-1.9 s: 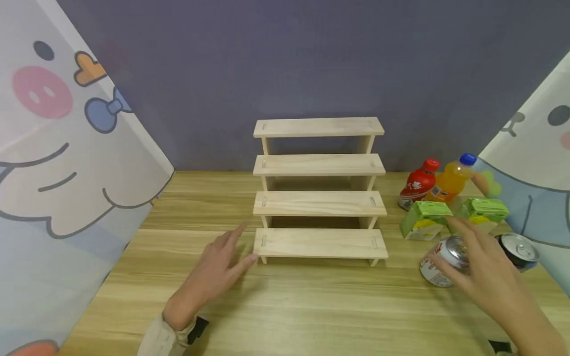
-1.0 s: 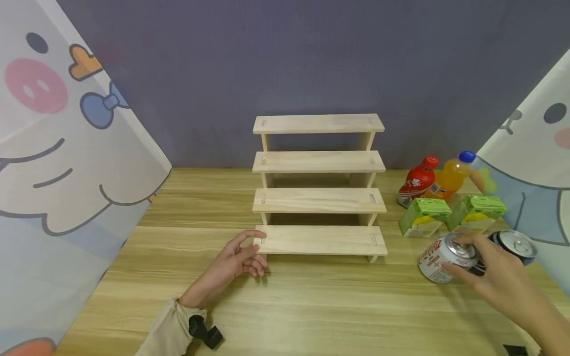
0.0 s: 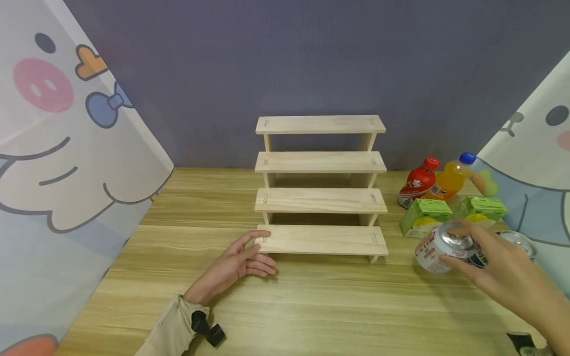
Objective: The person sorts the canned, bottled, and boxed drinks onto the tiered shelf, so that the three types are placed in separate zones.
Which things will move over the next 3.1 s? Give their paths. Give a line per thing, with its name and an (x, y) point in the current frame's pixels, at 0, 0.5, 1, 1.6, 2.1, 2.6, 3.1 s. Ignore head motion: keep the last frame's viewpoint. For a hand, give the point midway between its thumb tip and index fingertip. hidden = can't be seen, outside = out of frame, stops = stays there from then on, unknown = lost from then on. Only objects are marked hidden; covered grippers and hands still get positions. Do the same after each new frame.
white Coca-Cola can: (444, 248) (436, 234) (420, 210) (397, 177) (363, 147) (323, 120) (301, 98)
right hand: (455, 252) (442, 237) (430, 213) (407, 177) (370, 143) (325, 110) (293, 79)

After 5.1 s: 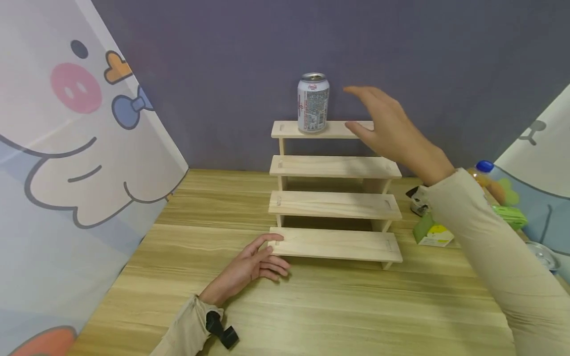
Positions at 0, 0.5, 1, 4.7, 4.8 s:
blue Pepsi can: (543, 258) (543, 258) (543, 258) (496, 224) (490, 216)
right hand: (347, 100) (394, 134) (440, 168) (510, 215) unknown

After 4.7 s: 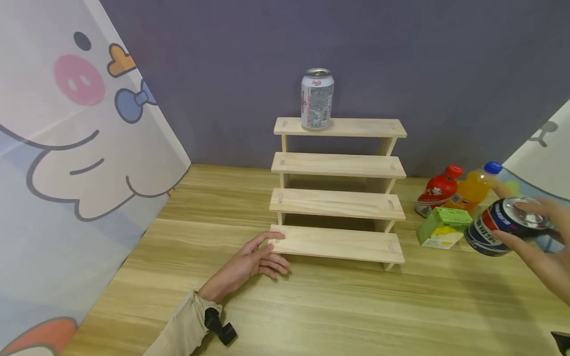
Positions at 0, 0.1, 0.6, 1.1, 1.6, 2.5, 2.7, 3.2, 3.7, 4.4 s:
blue Pepsi can: (504, 227) (498, 220) (466, 181) (432, 150) (410, 129) (383, 100) stops

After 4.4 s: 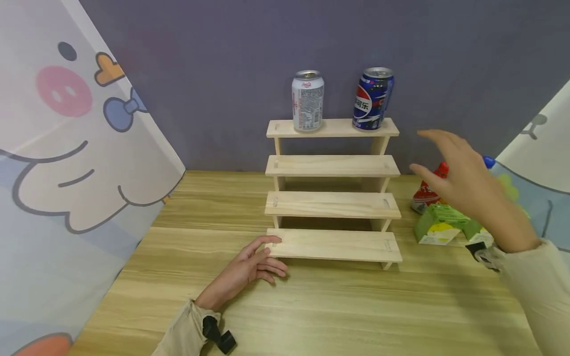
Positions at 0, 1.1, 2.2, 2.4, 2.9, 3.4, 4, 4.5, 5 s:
green and yellow juice box: (440, 225) (435, 225) (434, 223) (433, 218) (427, 209) (425, 196) (387, 178) (353, 157) (316, 146)
right hand: (419, 147) (441, 217) (441, 217) (441, 212) (432, 201) (431, 185) (395, 166) (356, 146) (312, 132)

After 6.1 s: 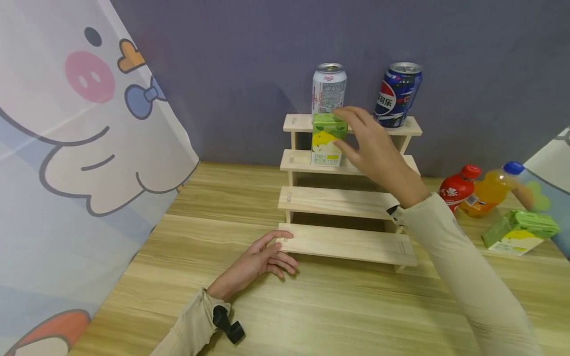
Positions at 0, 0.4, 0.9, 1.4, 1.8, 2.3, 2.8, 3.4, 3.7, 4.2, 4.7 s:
green and yellow juice box: (519, 232) (519, 232) (519, 232) (519, 232) (519, 232) (524, 234) (519, 236) (509, 231) (508, 227) (499, 218) (479, 193)
right hand: (335, 124) (363, 147) (427, 183) (490, 197) (522, 198) (533, 223) (522, 219) (519, 214) (520, 210) (506, 202) (485, 180)

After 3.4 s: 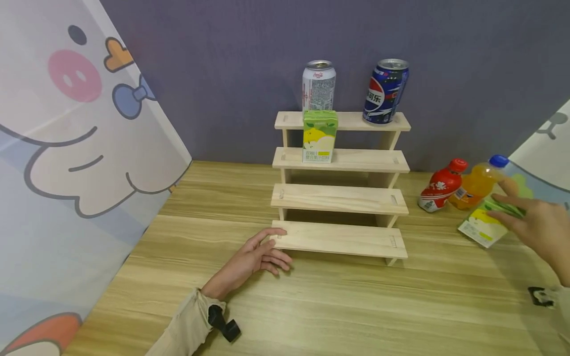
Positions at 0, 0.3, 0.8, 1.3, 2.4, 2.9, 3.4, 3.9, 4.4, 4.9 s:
green and yellow juice box: (490, 222) (488, 218) (479, 209) (461, 185) (393, 135) (384, 139) stops
right hand: (503, 206) (504, 201) (490, 194) (470, 173) (397, 119) (386, 120) (387, 117) (394, 122) (423, 139) (454, 152)

